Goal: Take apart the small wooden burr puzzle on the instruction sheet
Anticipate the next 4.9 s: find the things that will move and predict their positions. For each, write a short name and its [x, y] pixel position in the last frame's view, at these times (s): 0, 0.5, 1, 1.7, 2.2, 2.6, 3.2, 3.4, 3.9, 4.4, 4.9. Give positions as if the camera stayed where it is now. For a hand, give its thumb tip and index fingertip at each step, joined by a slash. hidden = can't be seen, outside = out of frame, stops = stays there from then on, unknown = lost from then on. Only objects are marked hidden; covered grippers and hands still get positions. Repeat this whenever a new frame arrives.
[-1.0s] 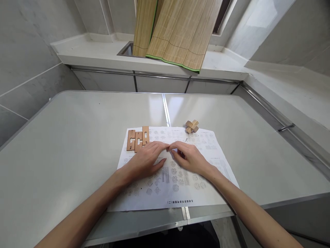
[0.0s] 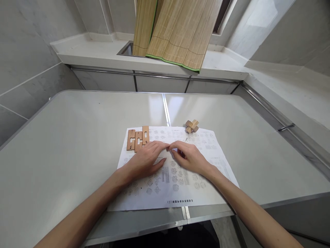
small wooden burr puzzle: [192, 126] [192, 126] [192, 126] [192, 126] [192, 126] [192, 125] [191, 125] [191, 125] [173, 151] [170, 158] [167, 153]
left hand: [165, 158]/[173, 149] [164, 158]/[172, 149] [165, 158]/[173, 150] [165, 159]/[172, 149] [165, 159]/[171, 149] [164, 158]/[170, 149] [165, 159]/[171, 149] [165, 158]/[171, 148] [168, 164]/[168, 137] [173, 177]/[174, 153] [174, 169]/[167, 149]
right hand: [174, 151]/[170, 153] [174, 151]/[169, 152] [174, 150]/[169, 152] [188, 130]/[183, 134] [197, 124]/[190, 130] [196, 125]/[195, 127] [194, 127]/[194, 127] [192, 127]/[194, 130] [178, 156]/[182, 167] [175, 170]/[177, 178] [172, 157]/[165, 153]

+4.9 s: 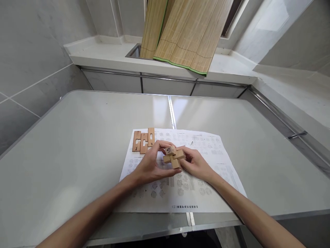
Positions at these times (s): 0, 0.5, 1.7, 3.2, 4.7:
small wooden burr puzzle: [174, 156] [174, 156] [176, 153] [174, 166] [168, 154]
thin notched wooden puzzle piece: hidden hidden [184, 157] [178, 141] [174, 149]
left hand: [180, 172]/[173, 152] [179, 167]/[172, 148] [177, 166]/[170, 144] [176, 176]/[169, 159] [174, 161]/[170, 147]
right hand: [178, 160]/[170, 155] [175, 161]/[169, 152] [187, 146]/[186, 155] [185, 143]/[187, 150] [177, 153]/[183, 157]

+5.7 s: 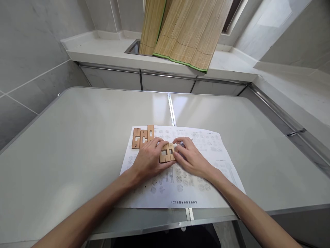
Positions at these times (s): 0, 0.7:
left hand: [174, 159]/[170, 145] [173, 168]/[168, 150]

